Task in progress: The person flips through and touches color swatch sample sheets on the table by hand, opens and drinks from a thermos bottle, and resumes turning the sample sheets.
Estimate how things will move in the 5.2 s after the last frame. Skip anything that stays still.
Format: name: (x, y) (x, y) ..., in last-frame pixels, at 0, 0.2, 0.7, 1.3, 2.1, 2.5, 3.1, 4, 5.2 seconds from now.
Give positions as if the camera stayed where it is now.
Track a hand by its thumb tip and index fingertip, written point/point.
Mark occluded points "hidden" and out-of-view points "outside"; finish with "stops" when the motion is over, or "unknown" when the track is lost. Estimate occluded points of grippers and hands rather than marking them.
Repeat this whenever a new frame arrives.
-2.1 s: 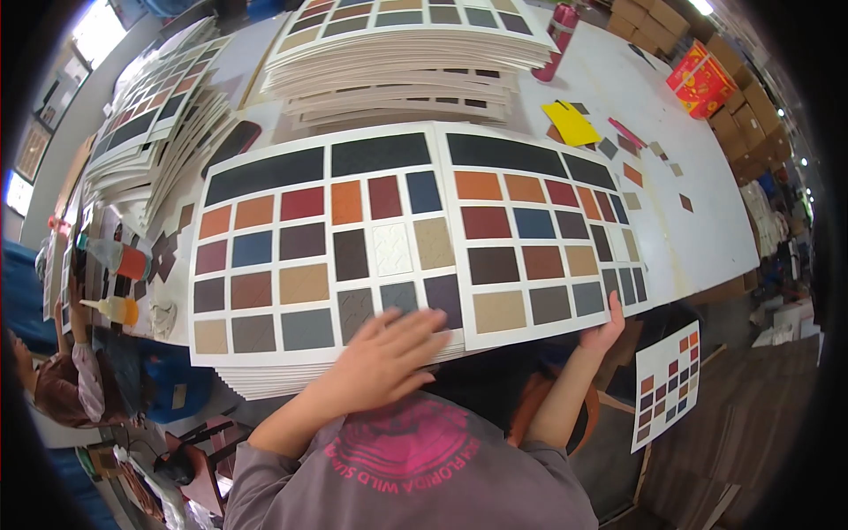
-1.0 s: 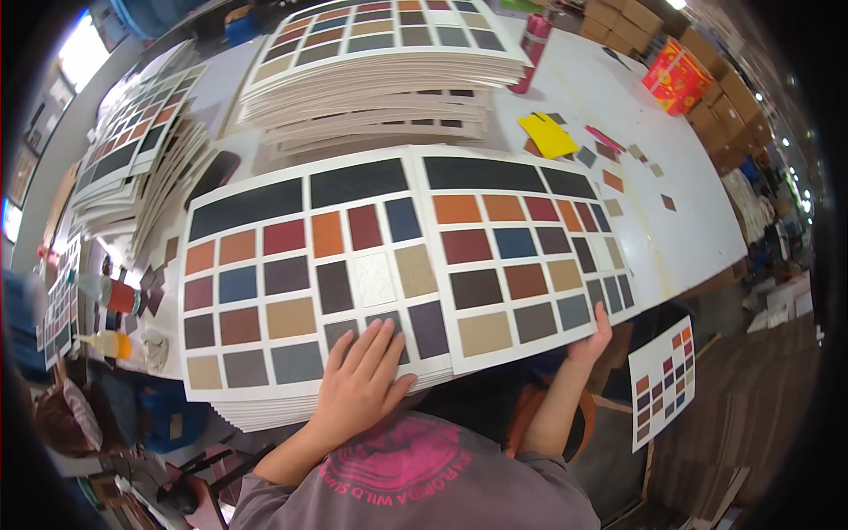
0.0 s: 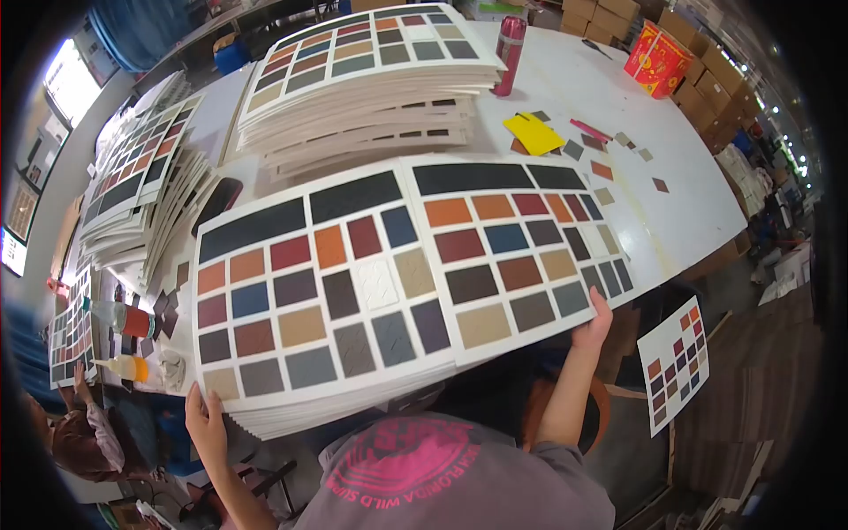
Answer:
color swatch sample sheet: (525, 248) (520, 237) (345, 265) (320, 298) (264, 231) outside (336, 49) (358, 71) (358, 71)
color swatch sample sheet: (313, 291) (307, 301) (220, 347) hidden hidden hidden hidden hidden hidden
left hand: (210, 395)/(200, 383) (191, 396)/(192, 381) (201, 386)/(231, 361) (227, 384)/(230, 359) (151, 446)/(162, 386) (288, 366)/(286, 343) (291, 359)/(291, 337) (333, 395)/(308, 356) (407, 344)/(410, 316)
right hand: (594, 290)/(586, 279) (596, 295)/(589, 281) (467, 319)/(448, 307) (390, 348)/(367, 364) (469, 341)/(421, 317) (403, 9)/(391, 9) (388, 62)/(377, 86) (484, 332)/(498, 299) (446, 345)/(428, 324)

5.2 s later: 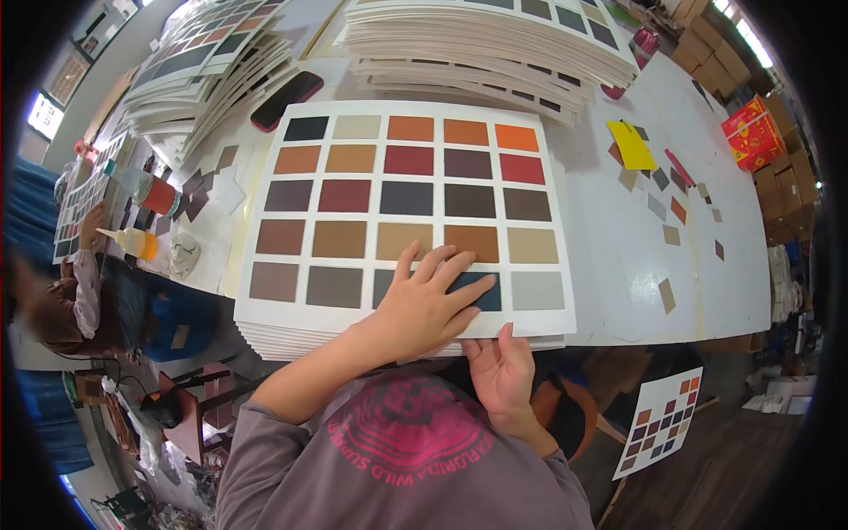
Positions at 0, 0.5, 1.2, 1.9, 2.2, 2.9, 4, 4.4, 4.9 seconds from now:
color swatch sample sheet: (407, 205) (412, 202) (408, 218) (407, 218) (407, 218) (404, 219) (483, 205) (487, 200) (491, 198)
left hand: (469, 310)/(484, 281) (479, 313)/(489, 287) (491, 307)/(510, 251) (479, 289)/(506, 259) (480, 306)/(513, 264) (480, 332)/(490, 269) (393, 352)/(395, 304) (387, 342)/(385, 309) (378, 338)/(380, 321)
right hand: (510, 325)/(496, 295) (508, 324)/(495, 296) (485, 355)/(456, 364) (487, 352)/(457, 362) (488, 350)/(458, 359) (493, 350)/(458, 355) (522, 303)/(526, 280) stops

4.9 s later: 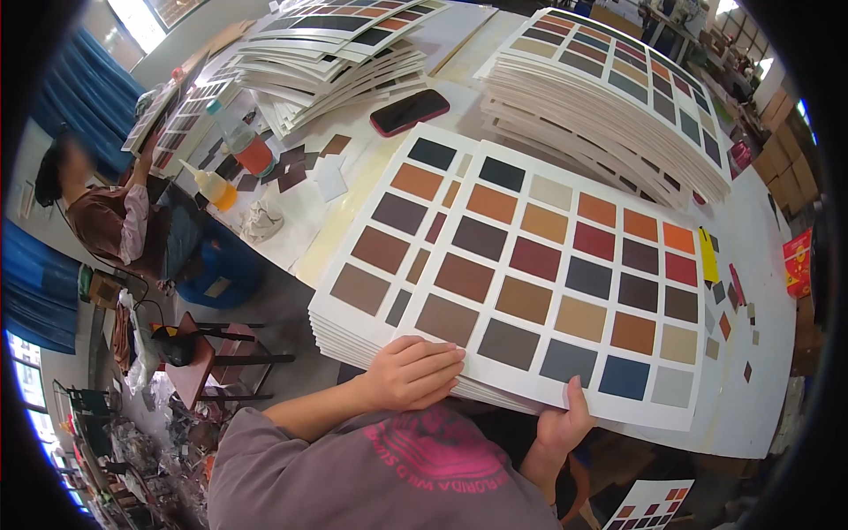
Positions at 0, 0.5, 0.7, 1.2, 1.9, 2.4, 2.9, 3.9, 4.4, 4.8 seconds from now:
color swatch sample sheet: (586, 280) (624, 307) (621, 309) (621, 308) (628, 321) (656, 334) (646, 329) (648, 330) (680, 341) (670, 351)
left hand: (451, 374)/(460, 361) (493, 413)/(518, 367) (505, 413)/(525, 371) unknown
right hand: (577, 381)/(587, 360) (611, 401)/(620, 385) (614, 401)/(625, 384) (613, 400)/(630, 382) (608, 411)/(625, 393) (643, 413)/(654, 400) (639, 415)/(645, 399) (637, 412)/(647, 398) (656, 429)/(671, 420) (657, 428)/(666, 416)

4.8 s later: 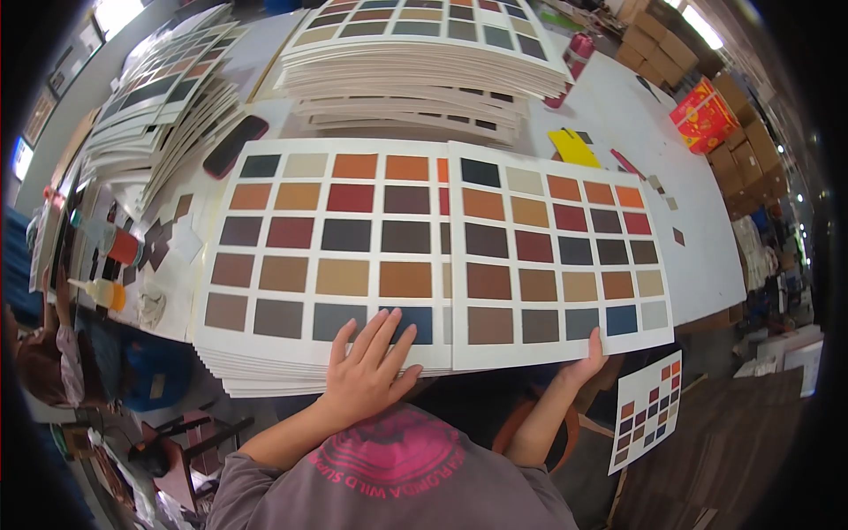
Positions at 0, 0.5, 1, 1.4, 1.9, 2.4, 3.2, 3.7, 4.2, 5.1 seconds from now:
color swatch sample sheet: (570, 253) (572, 252) (589, 257) (589, 257) (588, 260) (595, 258) (576, 232) (377, 275) (386, 262) (361, 261)
color swatch sample sheet: (346, 237) (346, 237) (346, 237) (346, 237) (350, 238) (168, 163) (296, 291) (174, 310) stops
left hand: (413, 365)/(409, 332) (416, 367)/(412, 332) (412, 371)/(413, 341) (218, 340)/(195, 317) (220, 346)/(199, 318) unknown
right hand: (595, 329)/(600, 314) (597, 330)/(603, 315) (610, 332)/(605, 314) (609, 331)/(606, 314) (608, 329)/(606, 312) (611, 332)/(610, 315) (583, 345)/(586, 316) (384, 402)/(365, 380) (572, 330)/(579, 319) (459, 347)/(475, 313)

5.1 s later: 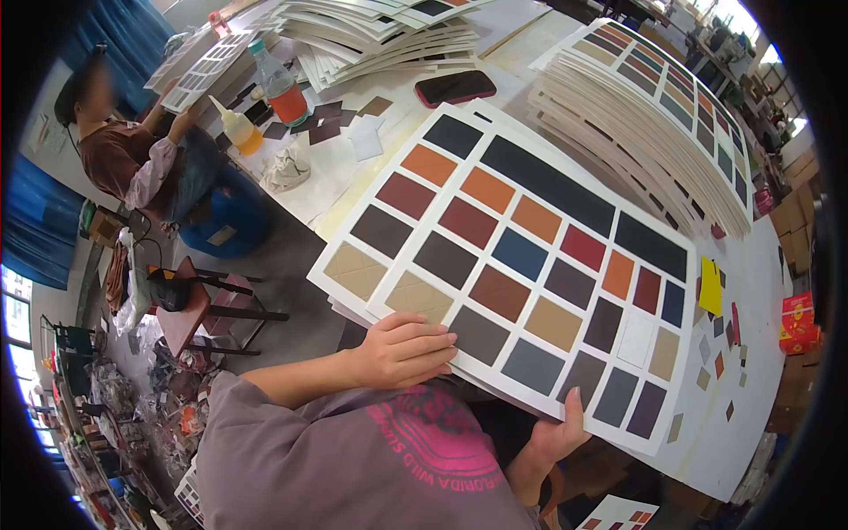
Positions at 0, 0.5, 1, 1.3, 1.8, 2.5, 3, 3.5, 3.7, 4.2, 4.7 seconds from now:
color swatch sample sheet: (554, 278) (590, 302) (588, 305) (592, 310) (620, 326) (625, 336) (620, 340) (671, 381) (660, 375) stops
left hand: (447, 367)/(454, 353) (472, 383)/(488, 380) (488, 390)/(501, 381) (487, 346)/(497, 295) (480, 392)/(504, 375) (499, 384)/(509, 378) (498, 387)/(513, 385) (507, 394)/(530, 379) (503, 401)/(538, 378) (498, 420)/(546, 383) (523, 427)/(576, 402)
right hand: (573, 396)/(596, 376) (606, 418)/(624, 401) (608, 414)/(623, 397) (607, 412)/(627, 396) (631, 432)/(648, 420) (615, 426)/(636, 415) (617, 425)/(637, 414) (653, 454)/(664, 446) (650, 446)/(658, 436) stops

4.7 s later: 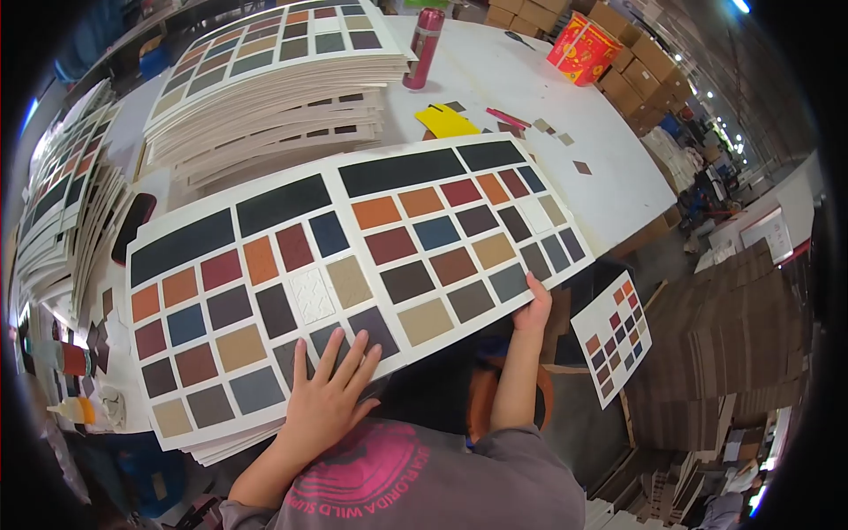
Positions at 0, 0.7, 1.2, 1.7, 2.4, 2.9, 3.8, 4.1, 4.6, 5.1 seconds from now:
color swatch sample sheet: (469, 231) (477, 222) (471, 224) (470, 214) (255, 312) (244, 279) (257, 46) stops
left hand: (374, 405)/(376, 352) (369, 389)/(365, 340) (184, 400)/(150, 383) (138, 422)/(127, 390) (167, 419)/(170, 388) (149, 491)/(132, 414) (124, 264)/(125, 257) (140, 235)/(132, 231) (138, 216)/(134, 215) (266, 236)/(252, 200)
right hand: (526, 276)/(528, 259) (531, 273)/(522, 261) (529, 274)/(528, 259) (537, 279)/(530, 264) (323, 378)/(302, 386) (391, 389)/(350, 367) (243, 195)/(241, 190) (247, 187)/(241, 186) (249, 181)/(244, 180) (260, 176)/(253, 176)

